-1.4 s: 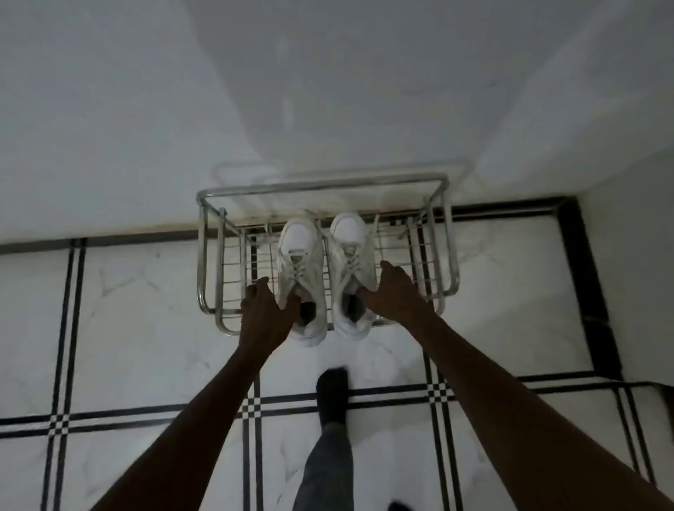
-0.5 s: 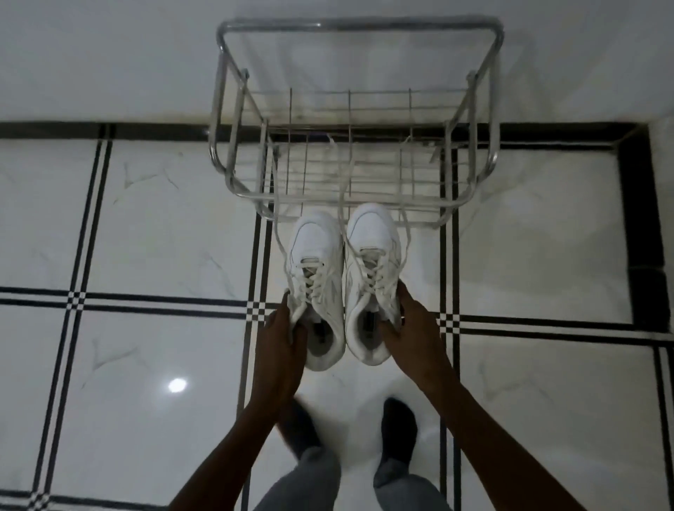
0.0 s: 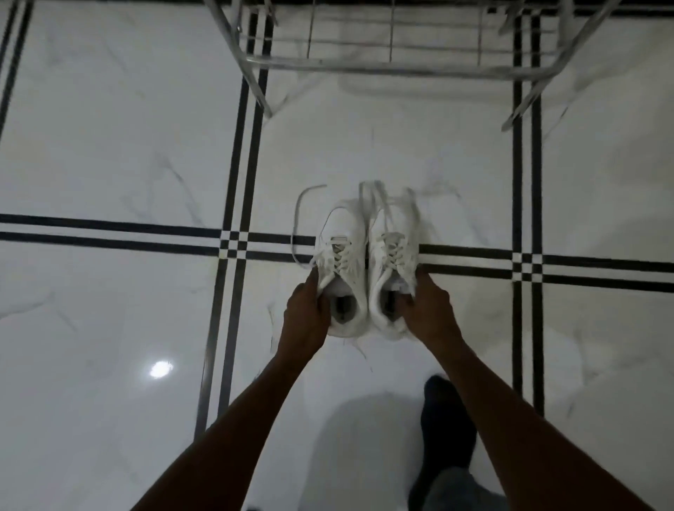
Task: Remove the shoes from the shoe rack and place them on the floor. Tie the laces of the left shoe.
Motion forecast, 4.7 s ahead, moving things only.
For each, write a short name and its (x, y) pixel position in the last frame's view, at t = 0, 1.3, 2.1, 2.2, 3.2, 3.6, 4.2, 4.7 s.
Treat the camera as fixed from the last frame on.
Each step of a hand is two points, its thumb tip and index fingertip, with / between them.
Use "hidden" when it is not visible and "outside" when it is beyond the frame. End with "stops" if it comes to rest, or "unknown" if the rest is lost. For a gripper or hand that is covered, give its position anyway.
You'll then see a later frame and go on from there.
white lace-up sneaker: (341, 270) (321, 283) (315, 298) (317, 295) (322, 284) (322, 286) (320, 284) (318, 291)
white lace-up sneaker: (393, 268) (380, 314) stops
left hand: (323, 296)/(319, 266) (298, 264)/(298, 267) (296, 241)/(309, 257) (299, 240)/(311, 251) (288, 273)/(290, 261) (280, 285)/(291, 270) (284, 281)/(296, 278) (287, 256)/(299, 271)
right hand: (400, 292)/(411, 274) (343, 259)/(344, 256) (315, 263)/(321, 266) (323, 257)/(323, 251) (351, 266)/(350, 247) (345, 269)/(344, 276) (341, 270)/(339, 272) (337, 269)/(346, 270)

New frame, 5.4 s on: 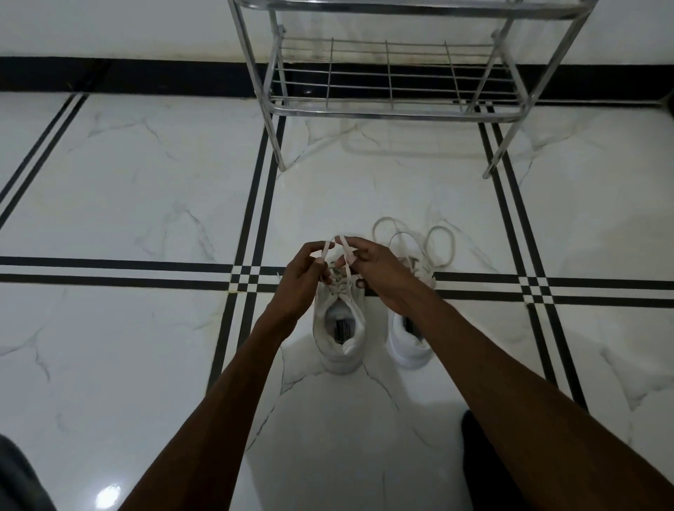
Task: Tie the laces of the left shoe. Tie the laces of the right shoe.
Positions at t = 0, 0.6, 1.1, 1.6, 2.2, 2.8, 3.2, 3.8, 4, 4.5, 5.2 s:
white lace-up sneaker: (339, 306) (340, 307) (340, 307) (339, 307) (338, 305) (339, 306) (340, 308) (331, 308) (308, 301) (315, 297) (315, 297)
left hand: (320, 258)/(334, 245) (331, 261)/(330, 250) (326, 269)/(312, 253) (321, 278)/(335, 257) (283, 298)/(294, 297) (306, 296)/(314, 256) (304, 300)/(315, 297) (303, 288)/(307, 293) (282, 280)/(286, 287) (397, 280)/(388, 277) (371, 279)/(373, 283)
right hand: (346, 256)/(336, 242) (338, 267)/(333, 267) (336, 266)/(335, 265) (341, 265)/(339, 262) (388, 277)/(397, 284) (372, 296)/(355, 271) (371, 294)/(368, 300) (349, 294)/(363, 304) (338, 290)/(337, 290) (435, 256)/(443, 280) (409, 275)/(413, 284)

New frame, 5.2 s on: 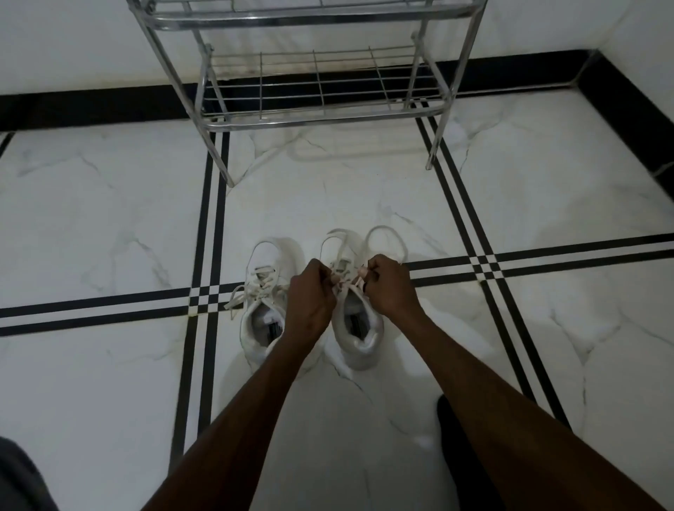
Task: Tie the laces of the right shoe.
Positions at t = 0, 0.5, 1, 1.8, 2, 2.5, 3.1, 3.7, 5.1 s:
left hand: (327, 279)/(329, 283) (326, 239)/(332, 249) (326, 255)/(338, 263) (278, 273)/(267, 258) (312, 291)/(325, 284) (297, 309)/(311, 301) (311, 242)/(325, 264) (323, 266)/(339, 251) (296, 282)/(300, 282)
right hand: (363, 270)/(367, 279) (330, 277)/(323, 284) (345, 262)/(343, 258) (374, 269)/(390, 287) (367, 288)/(362, 273) (394, 296)/(384, 295) (368, 241)/(361, 253) (339, 264)/(343, 260) (378, 280)/(385, 283)

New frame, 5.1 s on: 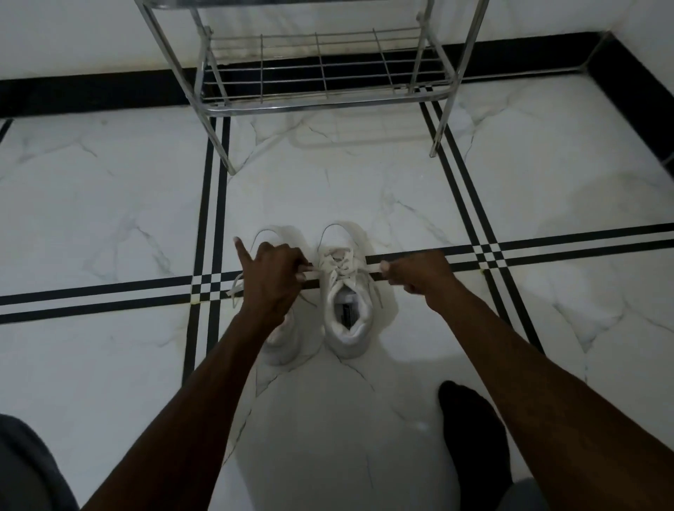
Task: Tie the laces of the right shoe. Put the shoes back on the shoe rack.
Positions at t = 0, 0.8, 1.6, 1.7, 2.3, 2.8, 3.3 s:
white lace-up sneaker: (277, 298) (277, 298) (277, 298) (277, 298) (286, 247) hidden outside
white lace-up sneaker: (345, 289) (345, 290) (346, 288) (344, 289) (340, 260) outside outside
left hand: (298, 270)/(302, 270) (312, 292)/(328, 274) (273, 261)/(252, 249) (256, 268)/(240, 265) (274, 285)/(271, 259) (285, 47)/(266, 7) outside
right hand: (380, 269)/(387, 272) (367, 276)/(355, 268) (345, 284)/(360, 270) (345, 307)/(361, 268) (345, 274)/(356, 254) outside outside

